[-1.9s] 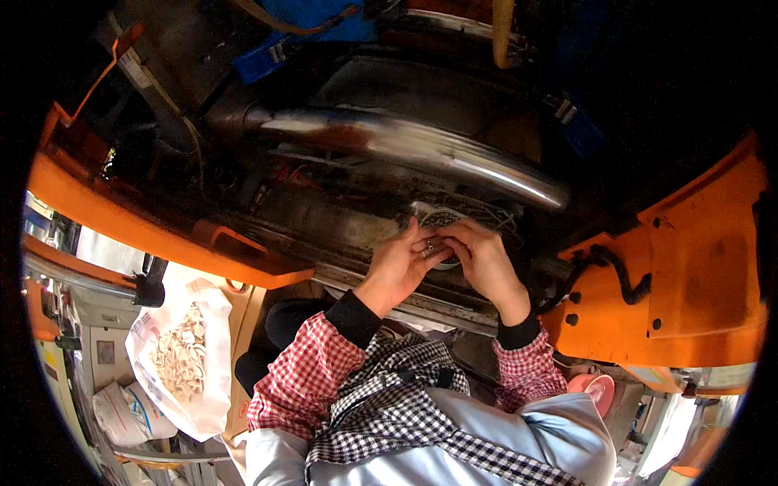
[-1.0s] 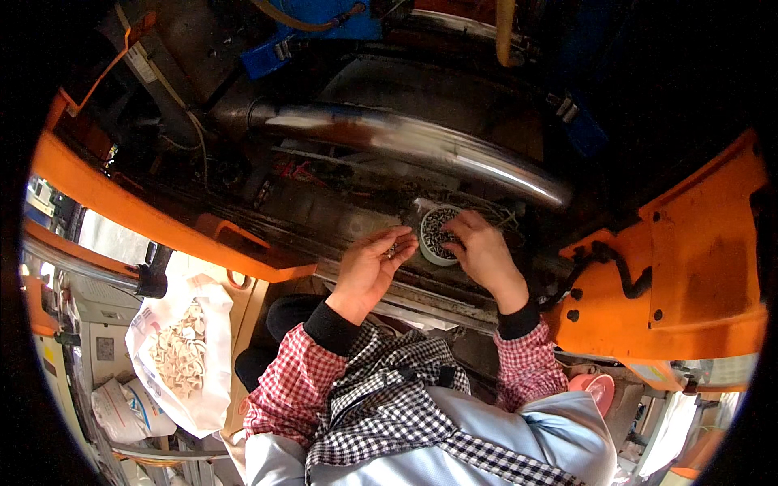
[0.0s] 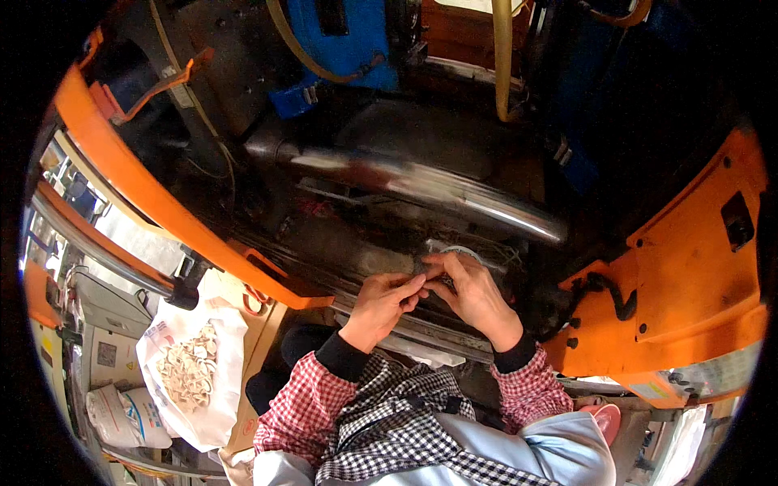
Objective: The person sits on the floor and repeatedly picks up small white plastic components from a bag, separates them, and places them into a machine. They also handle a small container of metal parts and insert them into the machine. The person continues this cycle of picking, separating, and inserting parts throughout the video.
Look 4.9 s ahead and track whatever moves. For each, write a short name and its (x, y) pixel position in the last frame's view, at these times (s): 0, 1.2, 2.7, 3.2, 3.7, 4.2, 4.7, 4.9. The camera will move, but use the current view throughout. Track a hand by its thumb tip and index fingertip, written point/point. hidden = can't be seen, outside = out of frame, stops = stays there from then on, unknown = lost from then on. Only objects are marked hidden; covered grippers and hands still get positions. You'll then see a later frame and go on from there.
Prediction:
left hand: (418, 275)/(426, 281) (386, 240)/(399, 229) (368, 268)/(384, 260) (325, 222)/(352, 241) (326, 222)/(362, 231) (339, 250)/(368, 260) (348, 255)/(367, 254) (334, 241)/(352, 252)
right hand: (433, 286)/(432, 259) (427, 48)/(434, 50) (421, 46)/(425, 42) (346, 241)/(345, 226) (422, 34)/(424, 32) (419, 22)/(424, 22) (416, 35)/(418, 26) (398, 40)/(402, 32)

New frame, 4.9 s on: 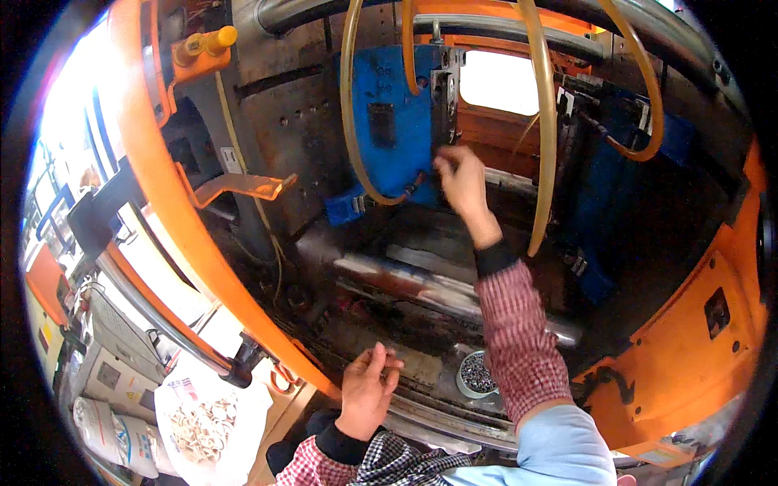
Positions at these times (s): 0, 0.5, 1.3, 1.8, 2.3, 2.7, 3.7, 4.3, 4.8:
left hand: (376, 345)/(391, 355) (365, 325)/(386, 338) (388, 371)/(399, 359) (387, 373)/(400, 361) (385, 370)/(405, 375) (357, 364)/(381, 360) (214, 443)/(168, 419) (219, 378)/(183, 356) (224, 375)/(185, 355)
right hand: (439, 160)/(443, 151) (385, 337)/(383, 327) (455, 110)/(460, 110) (452, 111)/(456, 108) (458, 129)/(462, 119) (379, 390)/(377, 370) (466, 122)/(466, 118) (454, 90)/(469, 78) (456, 98)/(462, 88)

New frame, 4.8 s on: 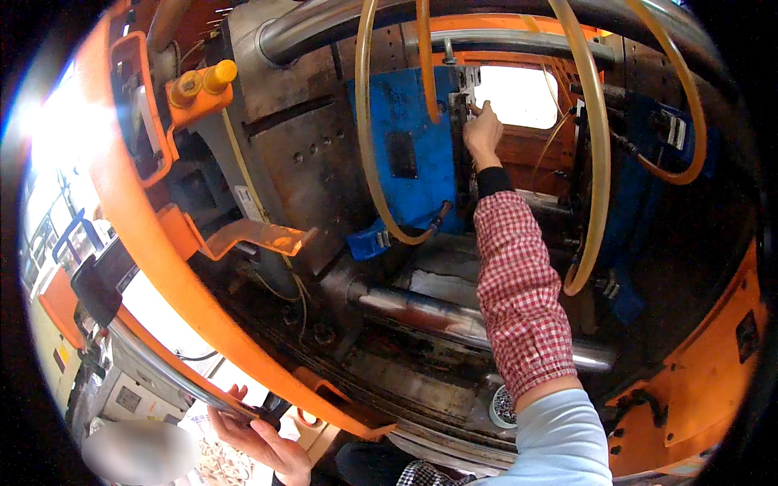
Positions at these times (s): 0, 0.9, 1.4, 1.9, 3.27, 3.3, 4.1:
orange sliding machine door: (146, 249) (167, 252) (180, 257) (208, 252) (434, 412) (430, 405) (295, 398)
left hand: (249, 421)/(208, 399) (250, 408)/(214, 394) (256, 405)/(218, 390) (251, 384)/(260, 382) unknown
right hand: (475, 118)/(481, 108) (483, 157)/(486, 136) (485, 168)/(487, 157) (488, 174)/(494, 164) outside outside (239, 459)/(235, 452)

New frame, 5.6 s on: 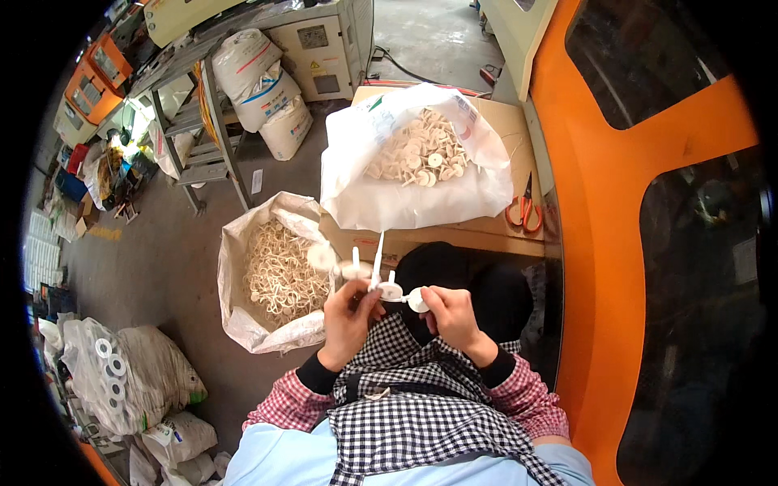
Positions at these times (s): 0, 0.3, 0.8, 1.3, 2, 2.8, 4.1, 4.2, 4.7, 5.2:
white plastic runner with hooks: (372, 282) (375, 286) (373, 270) (395, 288) (384, 278) (356, 256) (361, 261) (355, 263) (356, 257) (368, 267)
white plastic disc with stem: (418, 299) (409, 179) hidden hidden hidden hidden hidden hidden hidden hidden
white plastic disc with stem: (389, 290) (390, 291) (392, 292) (401, 311) (390, 253) (407, 270) hidden hidden hidden hidden
white plastic disc with stem: (321, 256) (356, 319) (339, 234) (390, 250) (393, 311) (325, 236) (398, 277) (394, 280) (400, 279) (414, 279)
white plastic disc with stem: (355, 270) (381, 296) (362, 258) (393, 272) (387, 288) (351, 257) (373, 271) (367, 269) (371, 266) (386, 274)
left hand: (378, 300)/(377, 292) (382, 298)/(382, 289) (381, 284)/(382, 284) (391, 294)/(398, 297) (374, 289)/(378, 276) (354, 266)/(354, 259) (362, 269)/(375, 270) (356, 269)/(369, 270) (363, 267)/(370, 268) (378, 275)/(385, 277)
right hand: (425, 291)/(421, 310) (416, 175)/(395, 196) (397, 291)/(390, 277) (412, 313)/(407, 300) (395, 231)/(398, 252) (400, 254)/(404, 276) (401, 299)/(395, 269) (398, 301)/(399, 278) (405, 286)/(395, 266) (417, 271)/(416, 269)

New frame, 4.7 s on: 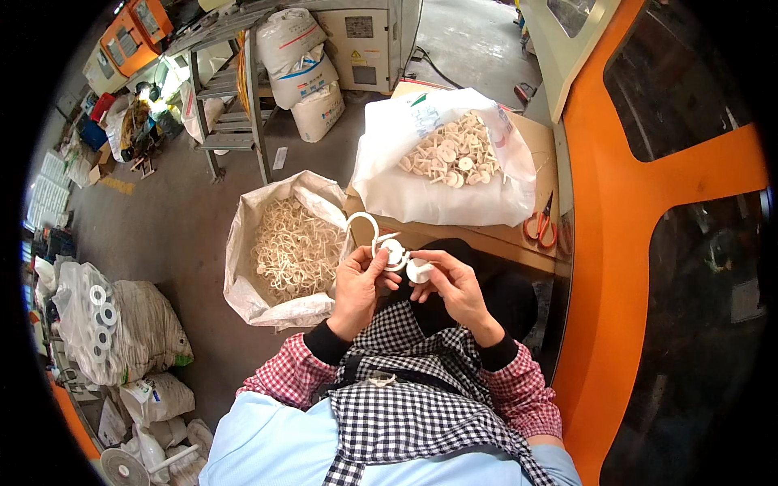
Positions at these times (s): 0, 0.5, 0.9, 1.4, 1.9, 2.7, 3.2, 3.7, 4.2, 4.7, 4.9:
orange sliding machine door: (666, 273) (666, 273) (666, 273) (666, 273) (666, 273) (666, 273) (666, 273) (666, 273) (706, 397) (715, 428) (719, 355)
white plastic runner with hooks: (378, 242) (388, 253) (369, 230) (360, 233) (393, 244) (427, 284) (268, 265) hidden hidden hidden hidden
white plastic disc with stem: (418, 270) (432, 271) (460, 170) (462, 165) hidden hidden hidden hidden hidden hidden hidden
white plastic disc with stem: (391, 253) (404, 263) (381, 242) (376, 248) (401, 265) (419, 269) (446, 196) hidden hidden hidden hidden
left hand: (383, 252)/(390, 255) (397, 263)/(402, 266) (376, 246)/(378, 244) (368, 248)/(371, 253) (388, 250)/(397, 256) (399, 295)/(411, 278) (278, 266)/(267, 265) (522, 368)/(543, 338) outside outside (627, 434)/(644, 424)
right hand: (422, 277)/(415, 256) (436, 264)/(434, 262) (466, 167)/(456, 183) (448, 162)/(437, 171) (412, 267)/(404, 257) (426, 262)/(416, 263) (451, 190)/(445, 200) (482, 256)/(492, 269) (498, 384)/(502, 383) (485, 424)/(488, 411) (513, 437)/(514, 425)

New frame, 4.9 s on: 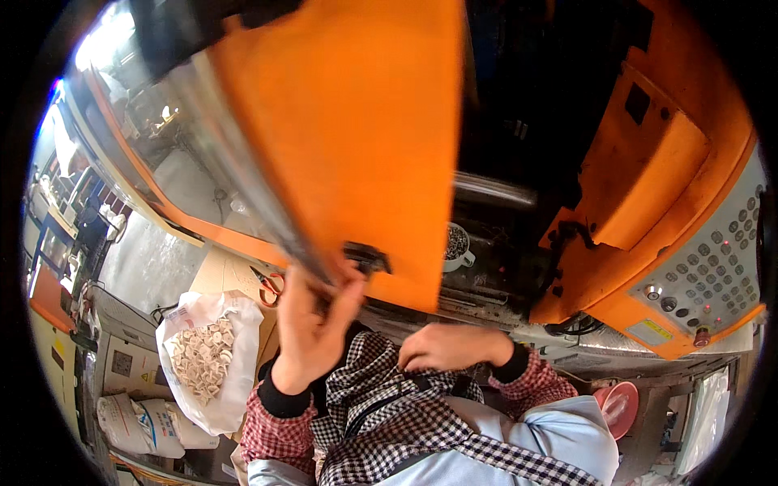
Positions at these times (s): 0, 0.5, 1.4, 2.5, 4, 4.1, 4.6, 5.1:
orange sliding machine door: (286, 158) (204, 178) (181, 201) stops
white plastic runner with discs: hidden hidden hidden (381, 27) (317, 279) (293, 337) (248, 363) (248, 363)
handful of small metal inserts: hidden hidden (432, 251) (413, 257) hidden hidden (275, 391) (328, 257)
left hand: (357, 286)/(343, 266) (209, 241)/(208, 236) (419, 232)/(436, 238) (413, 240)/(423, 245) (331, 307)/(343, 312) (301, 355)/(313, 358) (263, 385)/(279, 385) (320, 237)/(337, 238)
right hand: (409, 370)/(403, 365) (461, 250)/(456, 239) (440, 247)/(436, 240) (407, 97)/(403, 97) (329, 251)/(331, 257) (288, 311)/(291, 311) (268, 384)/(265, 378) (347, 192)/(342, 188)

